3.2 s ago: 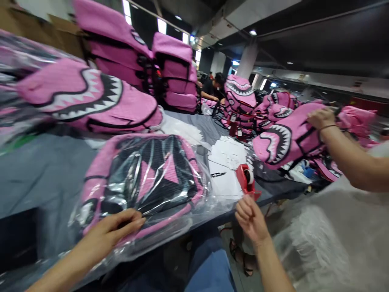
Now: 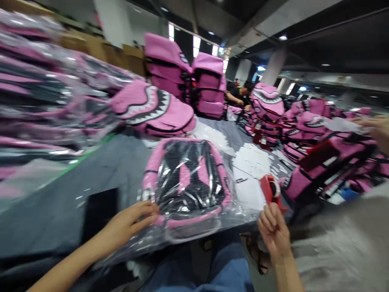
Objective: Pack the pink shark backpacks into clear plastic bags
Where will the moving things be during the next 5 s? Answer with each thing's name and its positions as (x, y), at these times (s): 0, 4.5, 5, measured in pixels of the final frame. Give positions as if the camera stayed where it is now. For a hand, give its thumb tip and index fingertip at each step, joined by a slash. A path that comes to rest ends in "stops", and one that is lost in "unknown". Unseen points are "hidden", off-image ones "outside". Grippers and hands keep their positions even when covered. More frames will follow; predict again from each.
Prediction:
pink shark backpack: (155, 111) (191, 201) (191, 186)
left hand: (157, 216)/(155, 217) (136, 200)/(139, 199) (152, 152)/(144, 156)

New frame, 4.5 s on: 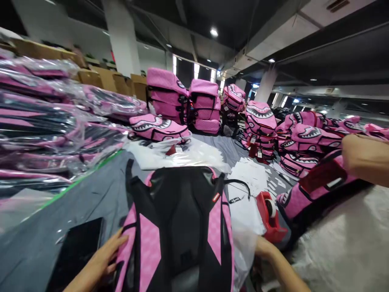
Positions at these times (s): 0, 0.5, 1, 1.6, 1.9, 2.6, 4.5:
pink shark backpack: (179, 231) (181, 217) (182, 211) (174, 215) (184, 220) (191, 208) (188, 216)
left hand: (123, 232)/(127, 229) (145, 176)/(136, 181) (130, 183)/(125, 187) (122, 168)/(120, 170) unknown

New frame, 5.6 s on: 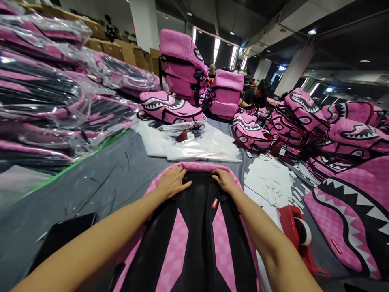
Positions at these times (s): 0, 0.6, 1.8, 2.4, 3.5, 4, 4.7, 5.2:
pink shark backpack: (193, 231) (187, 225) (178, 240) (179, 244) (185, 225) (179, 201) (172, 201) (175, 200)
left hand: (190, 185)/(185, 180) (209, 202)/(201, 184) (192, 206)/(195, 202) (188, 241)/(197, 228) (197, 212)/(199, 188) (199, 204)/(200, 182) stops
right hand: (212, 180)/(211, 177) (209, 170)/(210, 170) (193, 212)/(196, 195) (181, 263)/(177, 255) (204, 190)/(199, 181) (197, 143)/(198, 142) (193, 148)/(194, 150) (190, 155)/(191, 153)

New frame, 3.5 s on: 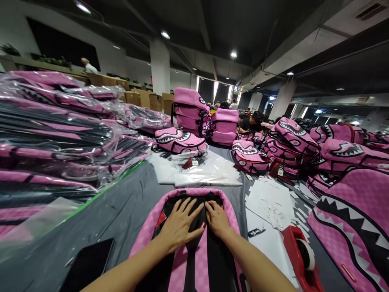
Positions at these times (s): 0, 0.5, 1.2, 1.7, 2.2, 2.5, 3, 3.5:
pink shark backpack: (191, 247) (186, 224) (180, 224) (182, 223) (181, 223) (184, 222) (192, 223) (184, 278)
clear plastic bag: hidden (193, 169) (191, 174) (190, 175) (190, 176) (184, 169) (176, 172) (160, 253)
left hand: (202, 234)/(203, 211) (204, 227)/(204, 205) (204, 229)/(204, 205) (203, 227)/(203, 205) (202, 226)/(203, 204) (203, 226)/(203, 204) (208, 228)/(207, 206) outside
right hand: (208, 213)/(203, 204) (201, 169)/(201, 168) (197, 174)/(198, 176) (195, 180)/(195, 179) (199, 175)/(200, 178) (206, 159)/(206, 164) (201, 161)/(211, 170) outside

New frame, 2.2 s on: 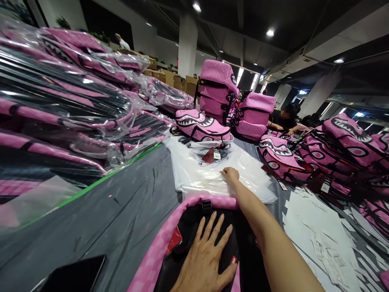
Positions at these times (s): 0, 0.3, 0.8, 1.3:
pink shark backpack: (204, 253) (208, 254) (220, 259) outside
clear plastic bag: (213, 172) (207, 164) (210, 180) outside
left hand: (230, 258)/(235, 225) (231, 257)/(235, 226) (242, 269)/(237, 227) unknown
right hand: (222, 172)/(223, 176) (235, 154)/(234, 162) (250, 165)/(263, 184) outside

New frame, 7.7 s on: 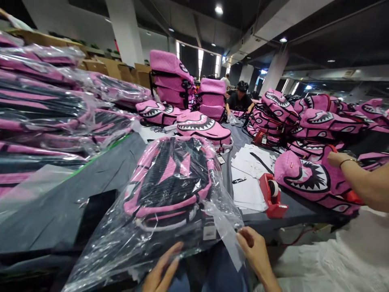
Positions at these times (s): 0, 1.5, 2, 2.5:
clear plastic bag: (164, 207) (172, 191) (185, 187) (173, 193)
white paper strip: (227, 235) (215, 258) hidden hidden
left hand: (174, 254)/(178, 246) (219, 240)/(217, 249) unknown
right hand: (234, 235)/(234, 237) (221, 282)/(221, 268) (242, 177)/(236, 175) (245, 215)/(241, 214)

